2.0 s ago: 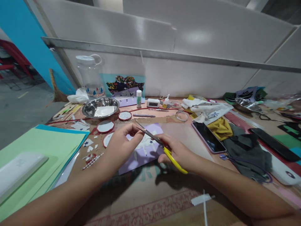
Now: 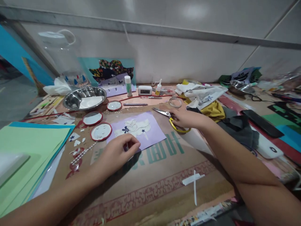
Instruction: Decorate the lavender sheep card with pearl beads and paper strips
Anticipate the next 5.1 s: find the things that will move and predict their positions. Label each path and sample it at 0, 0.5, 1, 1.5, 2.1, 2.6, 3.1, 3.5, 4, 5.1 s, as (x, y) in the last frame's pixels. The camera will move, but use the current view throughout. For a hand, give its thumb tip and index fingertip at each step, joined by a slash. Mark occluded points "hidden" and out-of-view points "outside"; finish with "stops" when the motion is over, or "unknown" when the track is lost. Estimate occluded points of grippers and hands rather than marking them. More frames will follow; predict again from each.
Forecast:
left hand: (139, 143)/(138, 148) (141, 146)/(140, 149) (142, 150)/(138, 154) (144, 153)/(141, 152) (145, 161)/(149, 145) (132, 140)/(131, 131) (131, 141)/(129, 126) stops
right hand: (174, 121)/(168, 113) (142, 143)/(141, 140) (142, 149)/(142, 150) (146, 143)/(144, 145) (155, 119)/(154, 119) (155, 120)/(153, 121) (156, 120)/(154, 122) (156, 120)/(155, 122) (159, 121)/(155, 124) (161, 107)/(159, 108)

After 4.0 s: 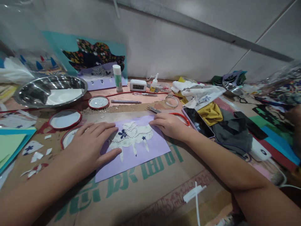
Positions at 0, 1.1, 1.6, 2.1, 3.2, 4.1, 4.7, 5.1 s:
left hand: (120, 147)/(118, 129) (118, 147)/(118, 127) (110, 146)/(108, 117) (111, 146)/(107, 121) (111, 145)/(106, 126) (105, 130)/(109, 125) (104, 128)/(108, 127) (104, 128)/(107, 128)
right hand: (155, 122)/(150, 126) (157, 106)/(154, 107) (112, 133)/(112, 134) (112, 121)/(111, 122) (106, 128)/(108, 130) (107, 125)/(108, 125) (104, 128)/(110, 124) (104, 127)/(110, 124)

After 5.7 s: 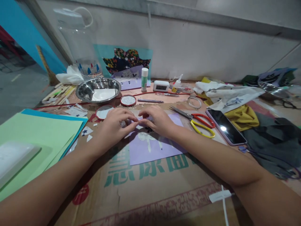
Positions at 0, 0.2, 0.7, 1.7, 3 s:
left hand: (138, 123)/(137, 122) (138, 123)/(137, 123) (136, 125)/(135, 125) (136, 126)/(138, 127) (131, 122)/(133, 122)
right hand: (137, 122)/(138, 117) (137, 123)/(137, 118) (141, 116)/(140, 116) (139, 121)/(141, 123) (162, 143)/(161, 145)

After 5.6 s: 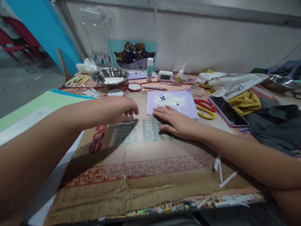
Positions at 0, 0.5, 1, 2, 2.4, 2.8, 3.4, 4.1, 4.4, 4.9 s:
strip of pearl beads: (120, 124) (138, 124) (139, 122) (149, 126) stops
thin roll of tape: (197, 92) (197, 92) (197, 92) (195, 91) (182, 92) (163, 94) (157, 107) (157, 99) (160, 101) (158, 103)
left hand: (129, 120)/(133, 118) (131, 122)/(133, 123) (134, 122)/(132, 121) (147, 115)/(156, 118) (154, 117)/(158, 116) (157, 102)/(155, 98) (157, 101)/(156, 101) (157, 97)/(155, 98) (156, 99)/(157, 98) (156, 98)/(156, 90)
right hand: (158, 129)/(151, 114) (157, 130)/(151, 120) (158, 130)/(151, 121) (200, 91)/(195, 93) (209, 85)/(206, 85) (185, 92)/(180, 92) (183, 110)/(186, 114) (168, 93)/(165, 87) (171, 98)/(169, 101) (169, 106)/(168, 106)

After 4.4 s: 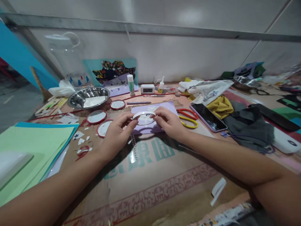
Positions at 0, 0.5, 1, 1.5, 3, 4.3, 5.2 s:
thin roll of tape: (144, 117) (145, 121) (145, 122) (146, 120) (148, 121) (148, 120) (151, 123)
left hand: (137, 120)/(139, 118) (136, 120)/(137, 110) (135, 118)/(134, 114) (133, 115)/(136, 116) (142, 124)/(143, 118) (138, 124)/(143, 116) (143, 131)/(147, 122)
right hand: (153, 117)/(151, 119) (151, 125)/(150, 124) (156, 120)/(148, 113) (156, 119)/(149, 116) (153, 119)/(150, 118) (155, 115)/(152, 115) (155, 115)/(151, 117)

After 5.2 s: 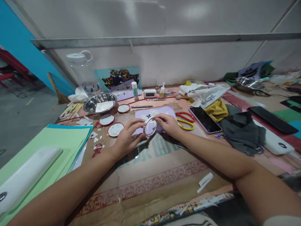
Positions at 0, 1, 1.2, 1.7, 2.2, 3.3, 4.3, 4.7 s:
red and yellow handled scissors: (183, 120) (183, 121) (182, 118) (187, 100) (184, 102) (174, 115) (168, 118) (167, 119)
thin roll of tape: (150, 127) (133, 113) (134, 112) (134, 110) (129, 113) (142, 118) (142, 122) (141, 122)
left hand: (145, 133)/(147, 126) (130, 106)/(128, 97) (133, 108)/(127, 97) (134, 113)/(129, 95) (129, 112)/(127, 94) (142, 119)/(141, 100) (144, 121)/(143, 101) (144, 120)/(143, 100)
right hand: (155, 119)/(151, 120) (185, 123)/(171, 112) (186, 122)/(173, 111) (185, 103)/(182, 96) (175, 110)/(177, 98) (167, 125)/(163, 111) (166, 126)/(164, 116) (166, 124)/(167, 116)

